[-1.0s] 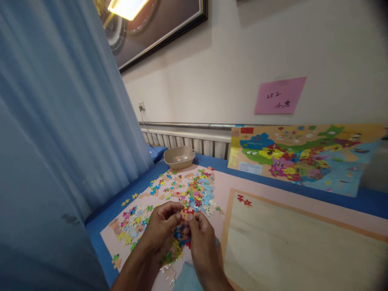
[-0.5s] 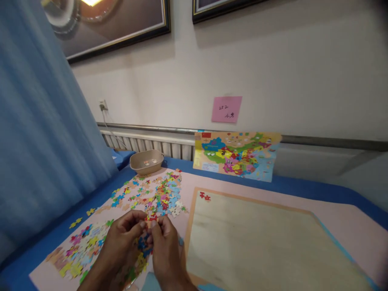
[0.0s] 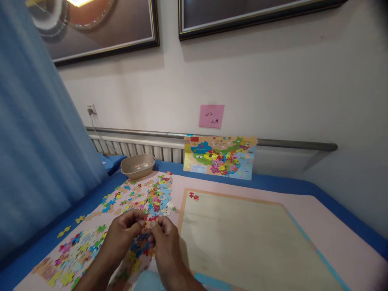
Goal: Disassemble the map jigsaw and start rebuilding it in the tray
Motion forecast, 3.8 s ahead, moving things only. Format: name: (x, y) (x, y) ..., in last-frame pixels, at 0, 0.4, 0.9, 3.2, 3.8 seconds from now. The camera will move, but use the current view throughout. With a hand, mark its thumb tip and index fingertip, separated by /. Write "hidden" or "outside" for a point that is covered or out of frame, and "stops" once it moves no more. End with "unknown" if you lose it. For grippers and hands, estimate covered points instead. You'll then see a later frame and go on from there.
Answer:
orange jigsaw piece with red tips: (147, 221) (176, 217) (173, 216) (197, 205) (197, 205)
red and orange jigsaw piece: (153, 221) (181, 218) (178, 216) (168, 228) (175, 230)
left hand: (148, 222)/(146, 219) (174, 217)/(172, 217) (173, 215)/(170, 213) (191, 194)/(193, 197) (187, 193)/(191, 195)
right hand: (152, 221)/(152, 227) (179, 217)/(178, 226) (176, 214)/(175, 225) (168, 229)/(164, 225) (177, 217)/(173, 226)

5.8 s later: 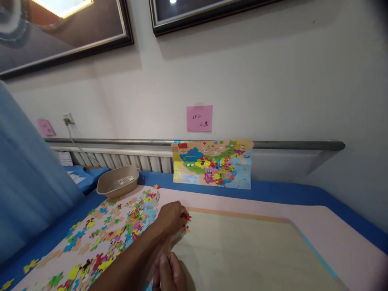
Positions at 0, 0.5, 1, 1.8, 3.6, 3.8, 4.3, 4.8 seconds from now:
left hand: (182, 218)/(188, 218) (180, 220)/(186, 219) (179, 219)/(185, 219) (174, 215)/(180, 215) (180, 217)/(188, 217) (182, 213)/(185, 213) (183, 218)/(189, 217) (172, 212)/(177, 212)

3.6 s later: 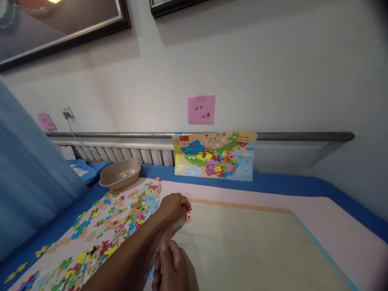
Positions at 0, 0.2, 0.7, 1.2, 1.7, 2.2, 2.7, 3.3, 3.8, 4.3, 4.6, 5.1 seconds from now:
left hand: (182, 208)/(189, 208) (184, 204)/(187, 204) (185, 209)/(190, 208) (174, 203)/(179, 204) (173, 203)/(178, 204) (179, 207)/(183, 205) stops
right hand: (161, 239)/(157, 256) (159, 240)/(157, 257) (160, 239)/(155, 255) (160, 237)/(159, 256) (199, 211)/(198, 213) (193, 208)/(191, 208) stops

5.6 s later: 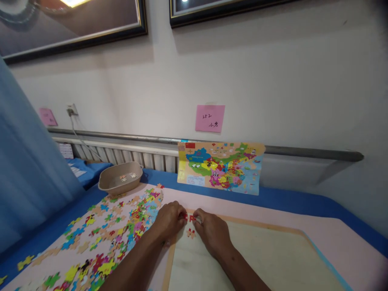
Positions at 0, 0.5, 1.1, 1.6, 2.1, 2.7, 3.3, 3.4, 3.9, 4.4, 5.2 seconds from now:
red jigsaw piece: (186, 217) (184, 216) (183, 218) (183, 219) (184, 226) (182, 223) (183, 228) stops
left hand: (181, 219)/(184, 216) (181, 219)/(184, 215) (178, 216)/(182, 217) (177, 215)/(184, 216) (177, 222)/(185, 223) (176, 218)/(183, 219) (177, 222)/(185, 224) (177, 222)/(184, 224) (176, 212)/(180, 213) (176, 214)/(181, 215) (171, 205)/(176, 207)

